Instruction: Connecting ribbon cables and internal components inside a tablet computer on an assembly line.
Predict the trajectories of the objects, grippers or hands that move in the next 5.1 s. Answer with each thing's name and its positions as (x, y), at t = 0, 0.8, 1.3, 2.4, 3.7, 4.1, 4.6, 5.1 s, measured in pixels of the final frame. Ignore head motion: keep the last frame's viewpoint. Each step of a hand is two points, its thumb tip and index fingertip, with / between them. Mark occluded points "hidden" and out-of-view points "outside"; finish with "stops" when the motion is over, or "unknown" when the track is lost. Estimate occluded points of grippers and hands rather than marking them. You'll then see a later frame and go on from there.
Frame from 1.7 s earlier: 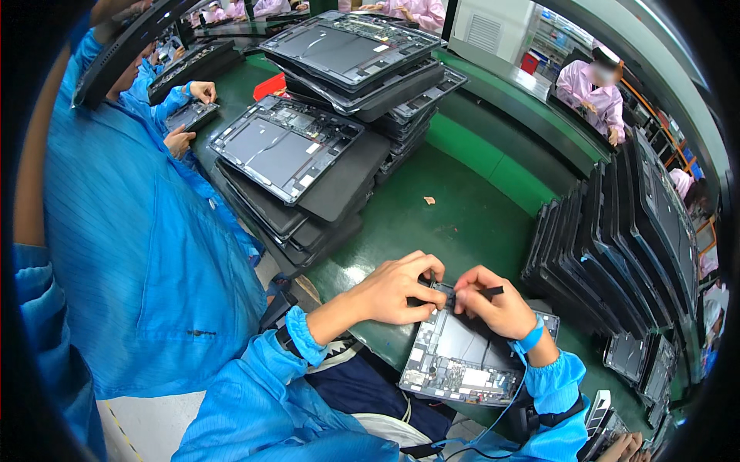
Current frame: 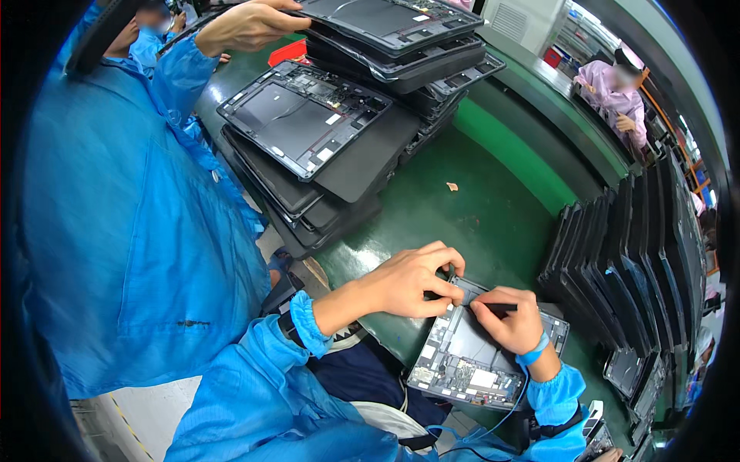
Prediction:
open grey tablet chassis: (486, 346) (490, 344) (489, 344) (490, 344) (490, 346) (492, 346) (494, 356) (413, 338)
black plastic pry tool: (496, 307) (482, 351) (483, 346) (479, 359) (487, 366) (488, 363) (495, 380) (501, 398)
left hand: (445, 305)/(457, 301) (436, 341)/(466, 331) (432, 343)/(452, 337) (424, 359)/(447, 353) (418, 352)/(438, 347) (423, 350)/(439, 345) (500, 312)/(484, 286) (375, 364)/(377, 321)
right hand: (474, 310)/(475, 306) (462, 342)/(464, 343) (463, 344)/(464, 348) (460, 354)/(467, 359) (469, 360)/(479, 364) (471, 359)/(478, 363) (480, 386)/(478, 388) (506, 415)/(501, 408)

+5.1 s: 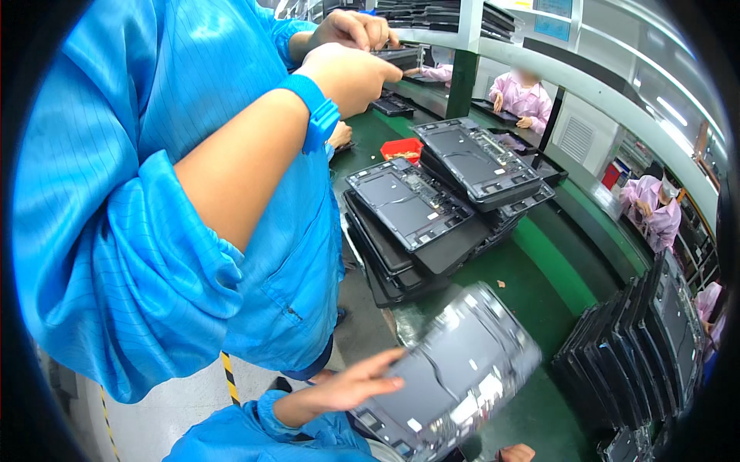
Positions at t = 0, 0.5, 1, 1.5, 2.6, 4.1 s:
open grey tablet chassis: (445, 375) (382, 201) (421, 206) stops
open grey tablet chassis: (675, 318) (675, 318) (675, 318) (678, 334) (500, 415) (504, 404)
black plastic pry tool: (499, 451) outside outside hidden hidden (494, 432)
left hand: (411, 390)/(418, 364) (350, 204)/(319, 207) (524, 238)/(517, 197) (645, 316)/(640, 289) (397, 348)/(416, 323) (457, 410)/(464, 402)
right hand: (502, 460)/(498, 454) (502, 447)/(494, 443) (600, 454)/(613, 441) (672, 393)/(668, 390) (531, 418)/(538, 378) (486, 429)/(486, 422)

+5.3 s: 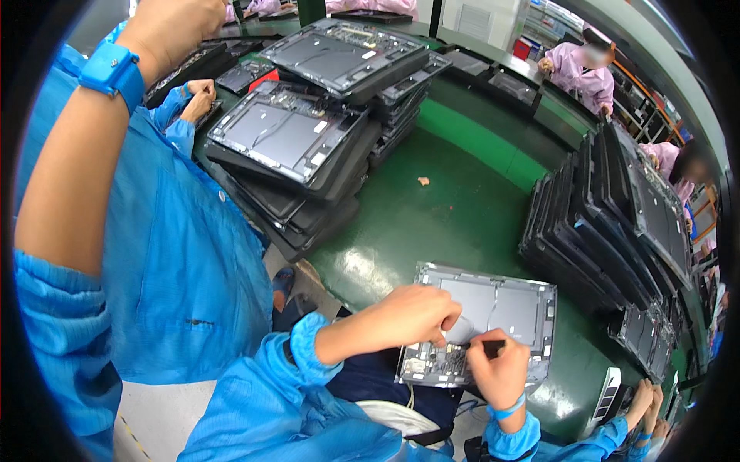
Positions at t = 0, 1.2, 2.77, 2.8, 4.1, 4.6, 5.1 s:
black plastic pry tool: (488, 345) (483, 352) (452, 331) (452, 331) (463, 286) stops
left hand: (444, 345)/(444, 326) (434, 348)/(448, 323) (403, 362)/(417, 349) (403, 362)/(417, 349) (417, 315)/(421, 288) (417, 315)/(426, 287) (421, 312)/(431, 291)
right hand: (473, 344)/(477, 343) (469, 346)/(472, 344) (441, 340)/(438, 335) (441, 339)/(438, 334) (448, 291)/(445, 287) (452, 290)/(447, 285) (455, 293)/(449, 289)

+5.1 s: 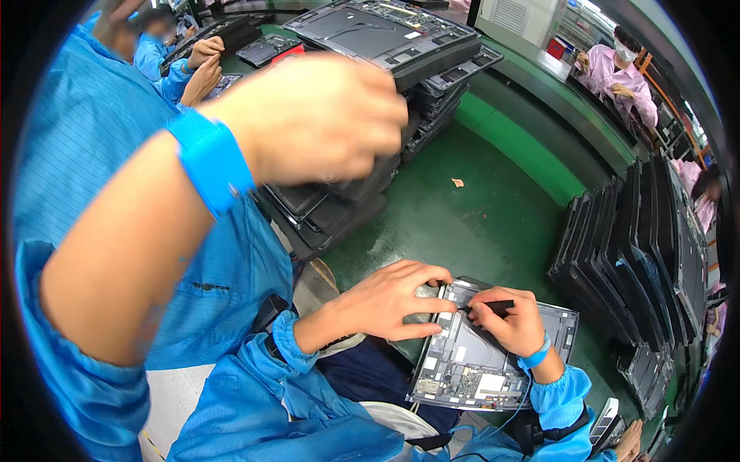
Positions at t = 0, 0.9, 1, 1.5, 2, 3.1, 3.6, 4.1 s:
black plastic pry tool: (491, 305) (486, 308) (486, 306) (488, 308) (491, 301) (484, 346) (484, 351) (487, 352)
left hand: (440, 330)/(453, 309) (436, 316)/(448, 311) (436, 314)/(449, 309) (438, 311)/(449, 312) (436, 306)/(452, 305) (440, 306)/(451, 304) (434, 352)/(457, 341) (432, 355)/(454, 346)
right hand: (476, 310)/(471, 305) (469, 309)/(465, 305) (469, 311)/(465, 305) (470, 311)/(466, 307) (474, 305)/(468, 301) (466, 346)/(469, 343) (465, 351)/(466, 347) (467, 352)/(466, 349)

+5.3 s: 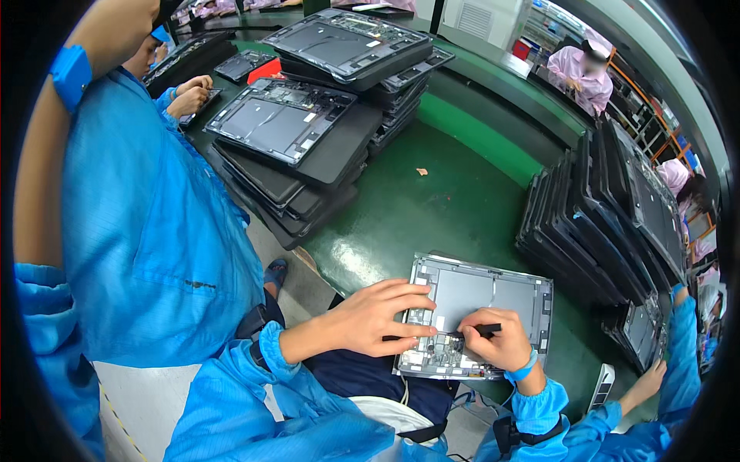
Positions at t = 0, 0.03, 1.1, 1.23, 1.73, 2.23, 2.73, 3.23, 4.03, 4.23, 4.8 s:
black plastic pry tool: (482, 329) (483, 331) (486, 332) (486, 329) (467, 277) (462, 279) (466, 277) (461, 276) (465, 294) (463, 317) (459, 330)
left hand: (412, 342)/(434, 334) (411, 343)/(434, 335) (410, 339)/(426, 328) (409, 336)/(425, 322) (410, 305)/(423, 292) (416, 293)/(421, 283) (417, 288)/(429, 278) (415, 286)/(427, 278) (414, 286)/(427, 279) (415, 288)/(426, 280) (416, 321)/(439, 302)
right hand: (464, 333)/(463, 330) (464, 334)/(463, 331) (470, 334)/(471, 330) (470, 332)/(471, 328) (451, 281)/(447, 278) (445, 284)/(444, 277) (447, 281)/(445, 276) (443, 281)/(441, 275) (448, 294)/(450, 287) (444, 316)/(445, 309) (441, 325)/(442, 317)

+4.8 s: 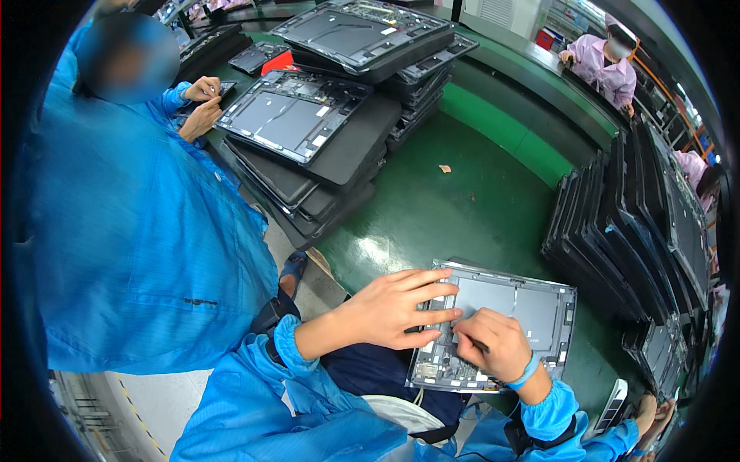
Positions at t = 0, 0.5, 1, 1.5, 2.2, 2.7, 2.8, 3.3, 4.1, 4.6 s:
black plastic pry tool: (476, 343) (480, 338) (478, 339) (483, 340) (479, 344) (497, 326) (491, 327) (484, 335) (480, 341) (509, 342)
left hand: (433, 331)/(458, 314) (430, 339)/(451, 325) (429, 345)/(445, 332) (430, 348)/(442, 336) stops
right hand: (459, 336)/(459, 330) (461, 337)/(463, 333) (460, 341)/(459, 338) (461, 343)/(462, 337) (461, 343)/(457, 342) (475, 329)/(471, 328) (471, 331)/(468, 329) (465, 339)/(464, 336) (461, 345)/(461, 340) (492, 347)/(489, 344)

